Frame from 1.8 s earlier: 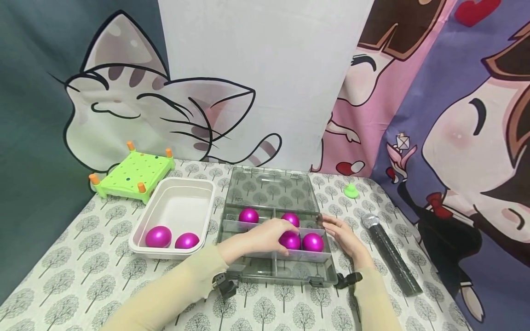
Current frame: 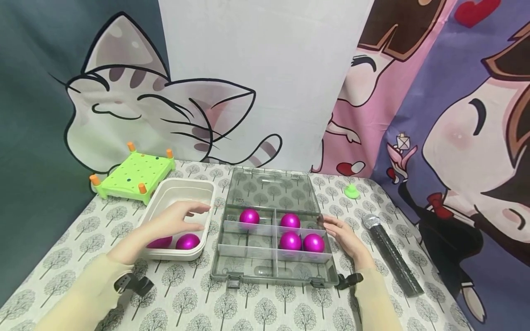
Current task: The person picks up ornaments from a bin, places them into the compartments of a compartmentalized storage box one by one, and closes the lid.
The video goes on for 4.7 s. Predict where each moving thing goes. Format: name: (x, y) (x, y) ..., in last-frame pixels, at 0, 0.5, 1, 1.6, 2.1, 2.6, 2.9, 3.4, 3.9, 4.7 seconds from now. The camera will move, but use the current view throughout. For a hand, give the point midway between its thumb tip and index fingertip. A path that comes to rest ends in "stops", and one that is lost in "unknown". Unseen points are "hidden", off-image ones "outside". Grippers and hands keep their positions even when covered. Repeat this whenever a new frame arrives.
magenta ball ornament: (188, 243) (188, 243) (189, 241) (189, 240) (190, 234) (192, 215) (206, 208) (240, 209) (258, 221) (265, 232)
left hand: (204, 218) (197, 235) (194, 243) (194, 246) (195, 238) (198, 215) (212, 207) (246, 210) (265, 223) (271, 237)

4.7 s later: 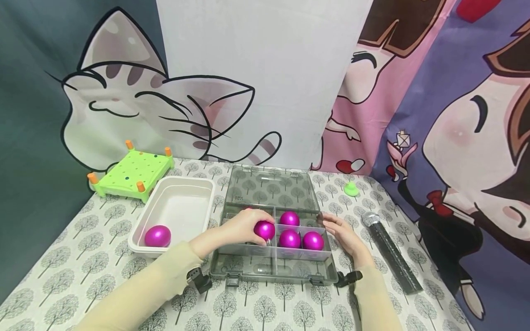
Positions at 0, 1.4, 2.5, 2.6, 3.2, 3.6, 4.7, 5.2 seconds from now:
left hand: (270, 236) (270, 239) (232, 215) (226, 213) (191, 210) (179, 221) (164, 242) (167, 241)

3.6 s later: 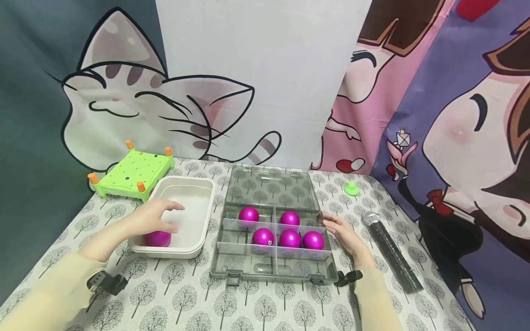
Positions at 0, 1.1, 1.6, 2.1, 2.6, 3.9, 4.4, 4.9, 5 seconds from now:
magenta ball ornament: (157, 237) (163, 238) (165, 235) (175, 222) (197, 205) (236, 227) stops
left hand: (180, 221) (164, 242) (167, 241) (183, 222) (204, 202) (244, 225) (243, 228) stops

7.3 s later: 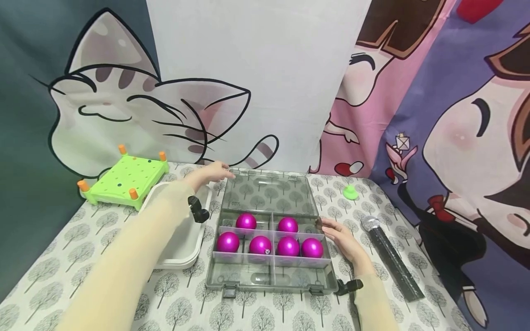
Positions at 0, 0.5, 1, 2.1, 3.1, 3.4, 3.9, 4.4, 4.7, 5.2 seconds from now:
translucent gray storage box lid: (269, 192) (269, 192) (269, 190) (272, 181) (276, 184) (277, 192) (277, 208) (276, 220) (274, 228) (271, 239)
left hand: (230, 172) (230, 182) (225, 184) (225, 172) (219, 170) (216, 185) (212, 200) (211, 215) (210, 222) (210, 233)
right hand: (322, 226) (321, 227) (321, 227) (321, 226) (321, 225) (321, 225) (331, 221) (329, 223) (330, 225) (329, 233)

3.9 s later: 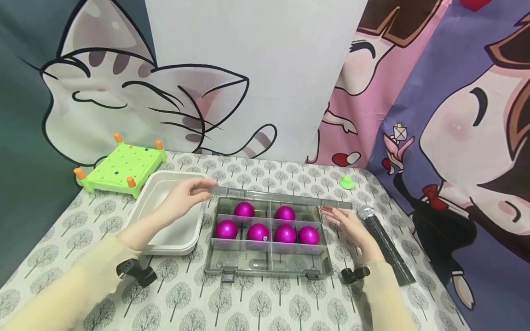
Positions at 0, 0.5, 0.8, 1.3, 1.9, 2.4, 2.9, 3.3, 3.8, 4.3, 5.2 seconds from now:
translucent gray storage box lid: (277, 197) (275, 209) (273, 217) (271, 228) (269, 233) stops
left hand: (211, 190) (210, 204) (210, 211) (210, 222) (215, 224) (224, 225) (229, 262) (227, 272) (226, 275) (226, 275) (228, 269)
right hand: (328, 211) (327, 213) (327, 215) (327, 222) (325, 226) (325, 216) (271, 224) (235, 253) (233, 261) stops

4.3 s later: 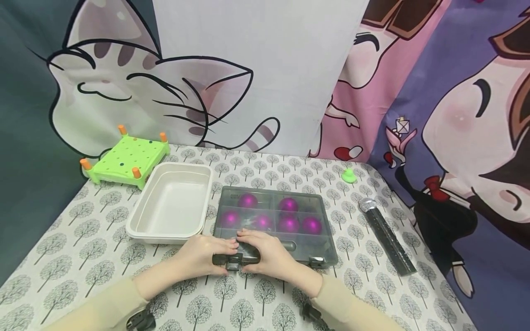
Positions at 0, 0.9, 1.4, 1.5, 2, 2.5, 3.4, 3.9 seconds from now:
left hand: (231, 264) (233, 258) (233, 259) (234, 259) (258, 237) (299, 243) (309, 264) (312, 266)
right hand: (237, 255) (236, 251) (237, 252) (238, 250) (266, 237) (310, 232) (317, 245) (316, 246)

